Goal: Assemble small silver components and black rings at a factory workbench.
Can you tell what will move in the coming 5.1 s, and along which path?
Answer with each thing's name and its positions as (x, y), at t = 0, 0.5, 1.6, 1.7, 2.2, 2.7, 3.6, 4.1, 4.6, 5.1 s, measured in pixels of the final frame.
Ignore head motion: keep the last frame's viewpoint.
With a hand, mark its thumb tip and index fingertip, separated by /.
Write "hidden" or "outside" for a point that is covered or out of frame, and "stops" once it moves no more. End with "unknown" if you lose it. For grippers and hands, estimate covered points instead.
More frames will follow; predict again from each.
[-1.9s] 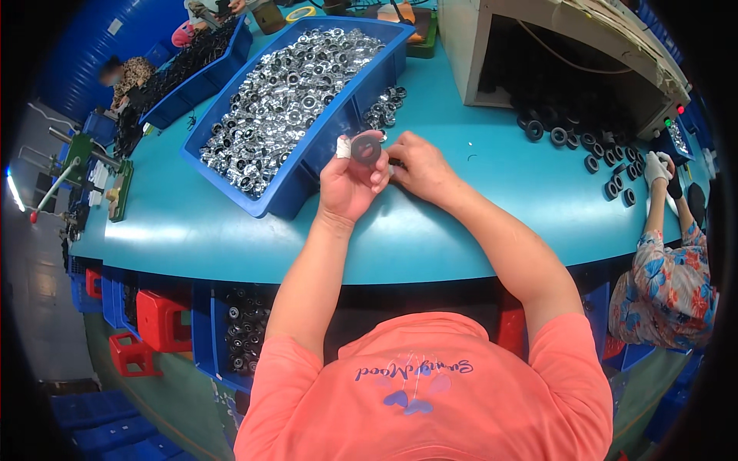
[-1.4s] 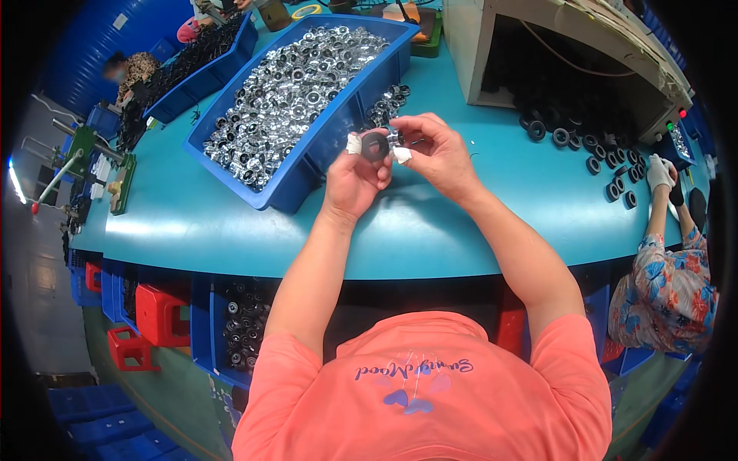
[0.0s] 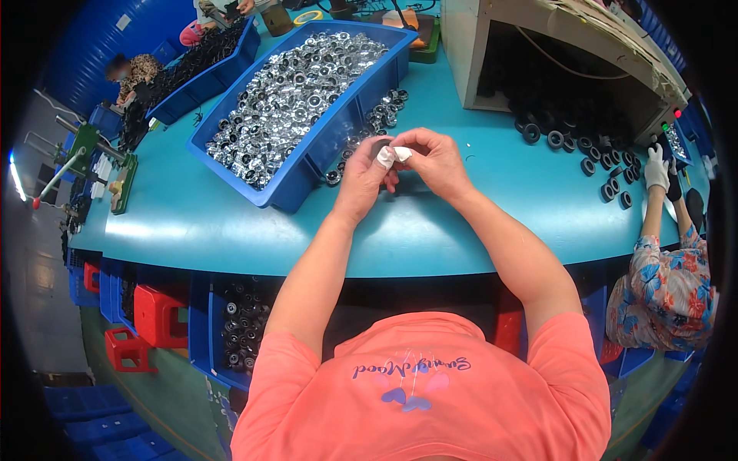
black rubber ring: (381, 149) (383, 145) (382, 146) (383, 147) (383, 142) (386, 145) (502, 101) (547, 89) hidden hidden
small silver wheel hub: (391, 150) (393, 150) (390, 151) (390, 152) (384, 147) (388, 148) hidden hidden (558, 89) (569, 113)
left hand: (388, 147)/(395, 142) (384, 150)/(391, 138) (385, 150)/(391, 136) (386, 151)/(391, 137) (385, 144)/(389, 133) (385, 152)/(387, 129) (391, 164)/(389, 139) (406, 174)/(409, 151) (405, 177)/(409, 159) (404, 177)/(410, 162)
right hand: (395, 152)/(392, 147) (393, 152)/(388, 151) (392, 152)/(387, 143) (392, 152)/(388, 143) (392, 150)/(388, 140) (391, 148)/(385, 138) (387, 151)/(388, 147) (545, 92)/(537, 80) (553, 86)/(553, 80) (510, 73)/(510, 72)

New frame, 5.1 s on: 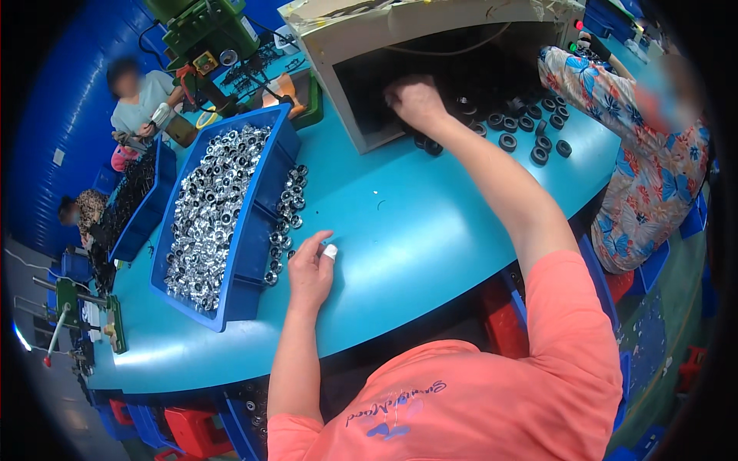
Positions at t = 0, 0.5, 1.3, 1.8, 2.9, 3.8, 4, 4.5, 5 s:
small silver wheel hub: (464, 100) (464, 100) (464, 100) (464, 100) hidden (325, 202) (322, 221) (314, 229) (308, 222)
black rubber ring: hidden hidden hidden hidden (355, 248) (325, 235) (312, 232) (310, 231) (293, 240)
left hand: (330, 250)/(329, 235) (326, 252)/(327, 241) (324, 255)/(327, 246) (324, 252)/(328, 244) (328, 246)/(331, 238) (337, 250)/(318, 233) (322, 245)/(302, 230) (314, 242)/(298, 216) (268, 245)/(296, 221)
right hand: (389, 95)/(390, 93) (334, 77)/(332, 68) (351, 64)/(351, 58) (333, 79)/(331, 72) (457, 101)/(468, 96) (324, 197)/(317, 196) (318, 212)/(312, 216) (315, 223)/(308, 223) (320, 215)/(306, 212)

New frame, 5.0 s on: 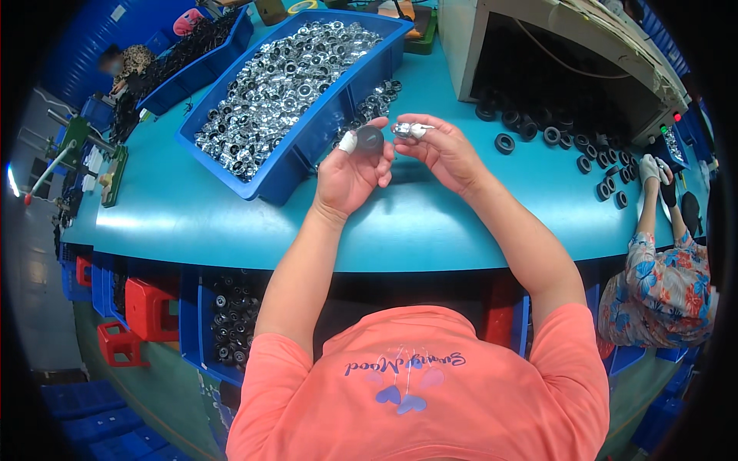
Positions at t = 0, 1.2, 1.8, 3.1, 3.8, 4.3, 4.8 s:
small silver wheel hub: (400, 129) (401, 141) (390, 144) (385, 150) (389, 146) stops
black rubber ring: (369, 141) (379, 145) (381, 146) (377, 146) (378, 147) (390, 145) (390, 152)
left hand: (348, 131)/(386, 122) (362, 137)/(389, 139) (365, 139)/(391, 141) (383, 144)/(383, 137) (374, 142)/(382, 131) (400, 165)/(396, 129) (389, 162)/(397, 134)
right hand: (415, 128)/(399, 119) (399, 152)/(399, 132) (397, 159)/(399, 147) (395, 158)/(385, 142) (399, 161)/(387, 143) (400, 152)/(390, 140) (396, 153)/(389, 143)

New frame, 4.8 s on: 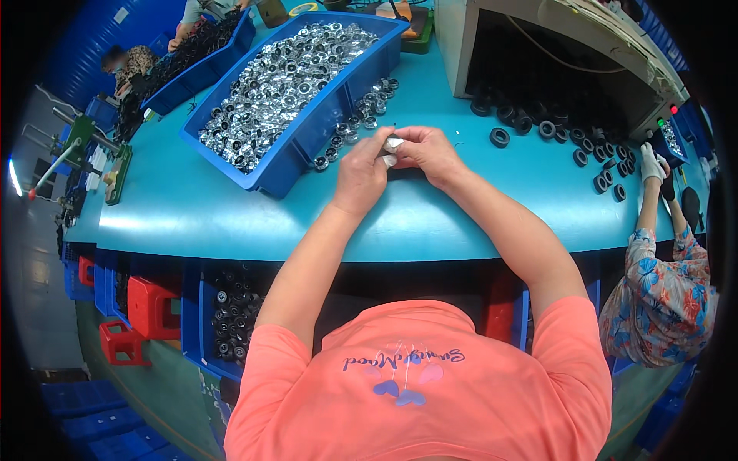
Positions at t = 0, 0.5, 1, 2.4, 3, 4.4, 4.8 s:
black rubber ring: (499, 137) (499, 137) (499, 137) (499, 137) (499, 137) (361, 144) (356, 144)
left hand: (385, 156)/(391, 128) (395, 150)/(386, 123) (398, 155)/(384, 127) (387, 157)/(376, 141) (396, 159)/(383, 136) (339, 135)/(366, 126) (330, 133)/(359, 124)
right hand: (392, 147)/(385, 138) (396, 139)/(384, 126) (400, 138)/(387, 125) (389, 151)/(384, 149) (397, 134)/(387, 140) (375, 154)/(368, 125) (372, 165)/(370, 142)

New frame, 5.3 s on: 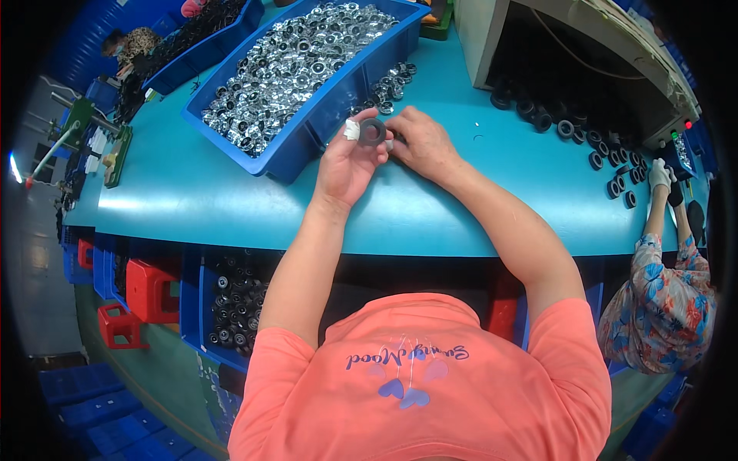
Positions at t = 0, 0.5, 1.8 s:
small silver wheel hub: hidden (401, 121) (391, 144)
left hand: (347, 120)/(375, 113) (342, 127)/(363, 127) (345, 127)/(373, 140)
right hand: (391, 146)/(389, 131) (397, 134)/(393, 115) (392, 147)/(379, 145)

